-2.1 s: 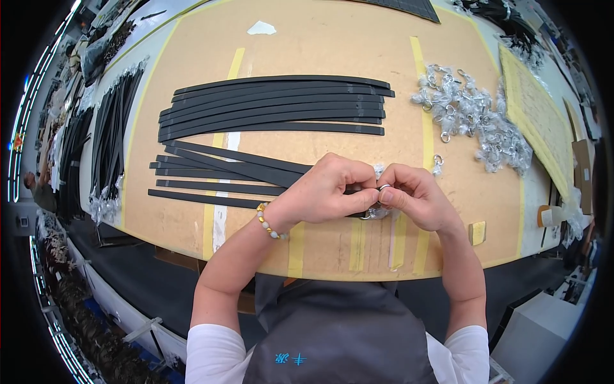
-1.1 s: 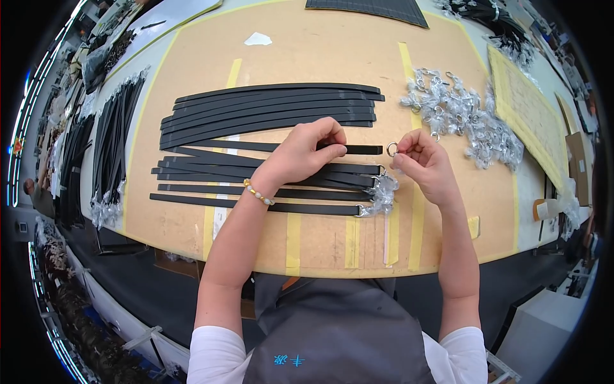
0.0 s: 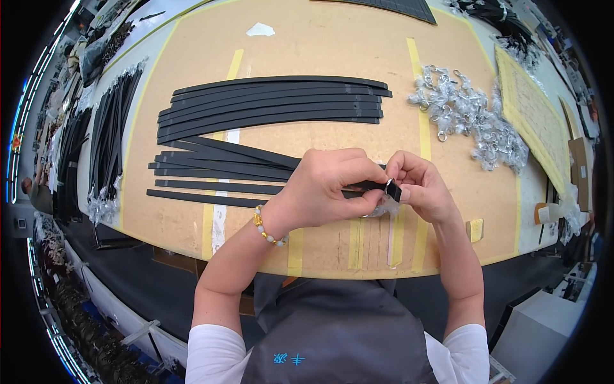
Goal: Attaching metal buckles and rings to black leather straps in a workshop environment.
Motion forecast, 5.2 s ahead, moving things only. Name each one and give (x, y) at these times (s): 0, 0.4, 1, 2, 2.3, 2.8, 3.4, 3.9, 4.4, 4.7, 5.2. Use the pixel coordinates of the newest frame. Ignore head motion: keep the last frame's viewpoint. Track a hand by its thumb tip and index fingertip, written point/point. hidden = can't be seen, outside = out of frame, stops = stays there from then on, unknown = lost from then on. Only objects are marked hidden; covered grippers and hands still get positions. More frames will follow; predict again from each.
black leather strap: (278, 158) (280, 165) (280, 169) (279, 169) (279, 167) (276, 168) (282, 170) (279, 171) (277, 169) (278, 169) (272, 172)
plastic-wrapped metal clasp: (390, 192) (389, 192) (390, 190) (394, 191) (395, 193) (396, 194) (398, 199) (393, 195) (390, 191) (390, 191) (378, 200)
left hand: (374, 193)/(380, 181) (375, 194)/(381, 180) (369, 193)/(369, 179) (372, 196)/(374, 182) (370, 197)/(374, 186) (369, 199)/(379, 184) (353, 193)/(371, 174) (357, 196)/(363, 187) (363, 193)/(361, 191) (361, 180)/(358, 191) (363, 191)/(365, 195)
right hand: (398, 192)/(391, 179) (381, 189)/(382, 189) (383, 185)/(385, 189) (379, 188)/(385, 191) (381, 188)/(383, 190) (377, 190)/(371, 197) (388, 194)/(381, 204) (384, 194)/(378, 203) (381, 191)/(377, 199) (382, 188)/(378, 203) (374, 194)/(385, 207)

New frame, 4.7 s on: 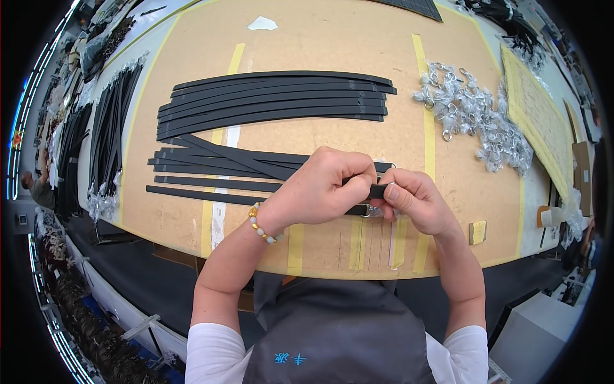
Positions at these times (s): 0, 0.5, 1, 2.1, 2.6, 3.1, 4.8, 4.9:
black leather strap: (275, 170) (270, 173) (271, 174) (257, 185) (257, 185) (257, 185) hidden hidden
black leather strap: (270, 114) (270, 114) (270, 114) (266, 118) (276, 149) (280, 160) (274, 170) (274, 171)
plastic-wrapped metal clasp: (392, 192) (379, 201) (380, 196) (380, 196) (380, 196) (380, 196) hidden hidden
plastic-wrapped metal clasp: hidden hidden (452, 131) (430, 146) (421, 150) (405, 160) (387, 195) (386, 195)
left hand: (363, 181)/(360, 191) (365, 191)/(367, 195) (356, 176)/(355, 173) (355, 117)/(349, 107) (366, 137)/(362, 129) (373, 158)/(375, 144) (371, 195)/(372, 178) (371, 195)/(372, 180)
right hand: (385, 188)/(380, 203) (376, 195)/(387, 207) (450, 128)/(458, 128) (445, 138)/(445, 130) (423, 151)/(421, 143) (407, 164)/(418, 160) (387, 187)/(389, 189) (387, 188)/(391, 189)

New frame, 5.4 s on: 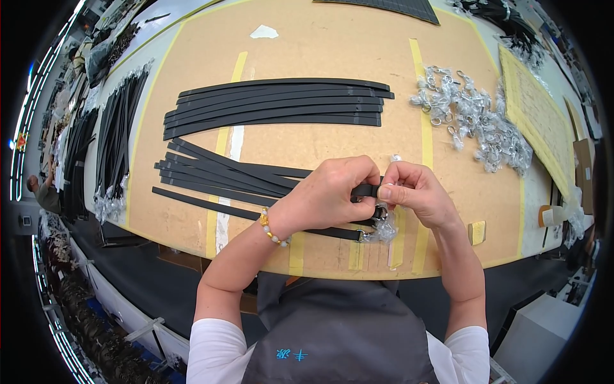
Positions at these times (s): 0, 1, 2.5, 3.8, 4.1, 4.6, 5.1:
plastic-wrapped metal clasp: (381, 198) (388, 194) (386, 193) (391, 191) (390, 190) (384, 190) (395, 191)
left hand: (370, 197)/(371, 182) (367, 195)/(369, 183) (369, 196)/(369, 182) (359, 198)/(381, 174) (358, 196)/(375, 170) (367, 198)/(356, 196) (357, 169)/(356, 163)
right hand: (380, 189)/(388, 192) (387, 189)/(384, 193) (379, 189)/(382, 195) (376, 186)/(381, 196) (387, 188)/(382, 199) (377, 193)/(378, 197) (407, 168)/(405, 160)

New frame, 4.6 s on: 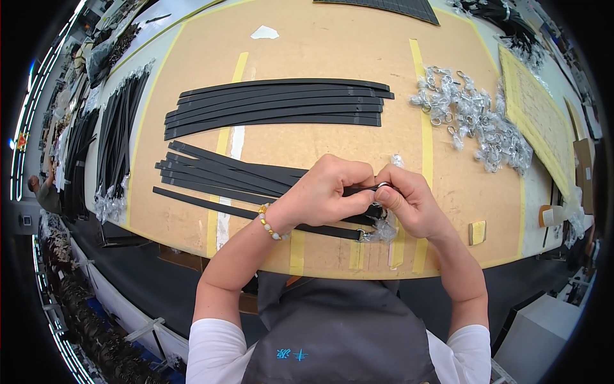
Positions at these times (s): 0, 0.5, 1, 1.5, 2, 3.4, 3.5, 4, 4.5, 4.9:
black leather strap: (272, 120) (272, 120) (272, 131) (273, 155) (279, 161) (279, 166) stops
plastic-wrapped metal clasp: (396, 161) (397, 163) (403, 164) (421, 150) (416, 161) (390, 189) stops
left hand: (367, 197)/(356, 195) (358, 168)/(356, 162) (347, 140)/(344, 129) (360, 160)/(355, 151) (369, 168)/(366, 153) (374, 195)/(378, 179) (371, 194)/(374, 178) stops
right hand: (377, 192)/(378, 196) (407, 168)/(404, 160) (405, 171)/(399, 157) (417, 151)/(414, 141) (413, 163)/(415, 151) (383, 187)/(384, 188) (383, 186)/(386, 188) (386, 186)/(384, 191) (381, 187)/(385, 191) (379, 186)/(384, 192)

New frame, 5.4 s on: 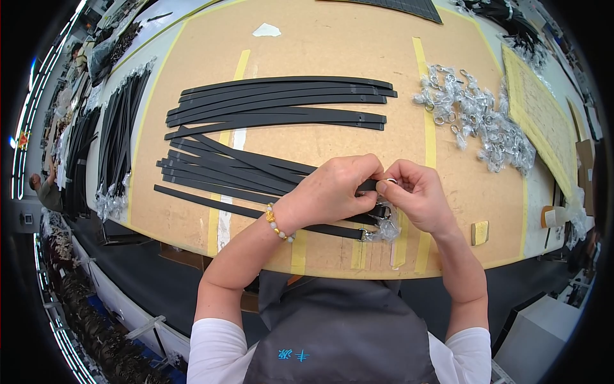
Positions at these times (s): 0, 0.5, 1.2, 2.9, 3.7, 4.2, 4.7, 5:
black leather strap: (282, 164) (280, 164) (283, 166) (286, 163) (337, 238) (329, 242) (322, 240) (322, 240)
plastic-wrapped metal clasp: (390, 186) (391, 187) (386, 199) (391, 213) (458, 220) (452, 228) (443, 223) (444, 223)
small yellow taped block: (480, 233) (480, 233) (480, 233) (480, 233) (477, 237) (476, 239) (444, 239) (442, 228)
left hand: (373, 192)/(375, 177) (371, 193)/(375, 180) (370, 200)/(375, 188) (365, 203)/(381, 184) (405, 240)/(429, 222) (406, 240)/(422, 225) (409, 239)/(412, 229) (409, 240)/(406, 235)
right hand: (379, 185)/(385, 190) (382, 185)/(386, 192) (381, 193)/(376, 202) (388, 194)/(394, 209) (463, 217)/(465, 213) (471, 231)/(479, 223) (440, 226)/(448, 222) (437, 215)/(445, 215)

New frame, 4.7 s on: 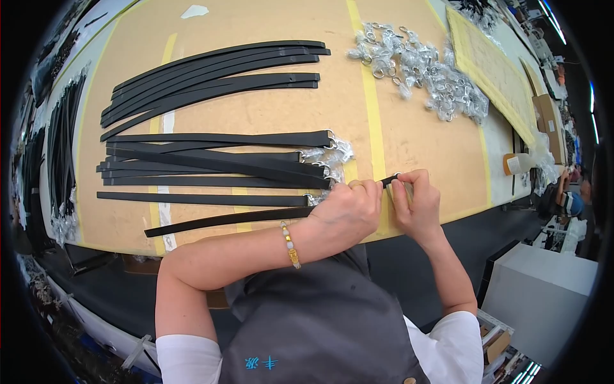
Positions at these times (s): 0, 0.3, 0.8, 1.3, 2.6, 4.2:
black leather strap: (269, 215) (269, 215) (267, 216) (270, 215) (266, 211) (202, 134)
plastic-wrapped metal clasp: (399, 177) (400, 176) (401, 175) (402, 175) (406, 183) (317, 135)
small yellow taped block: (403, 193) (399, 181) (395, 188) (402, 194) hidden (418, 170)
left hand: (363, 199)/(365, 188) (364, 200)/(359, 195) (364, 203)/(361, 196) (363, 202)/(364, 192) (360, 201)/(371, 183) (295, 150)/(296, 148)
right hand: (395, 181)/(403, 175) (391, 169)/(399, 168) (395, 173)/(402, 175) (402, 178)/(410, 179) (395, 191)/(395, 173) (313, 137)/(313, 127)

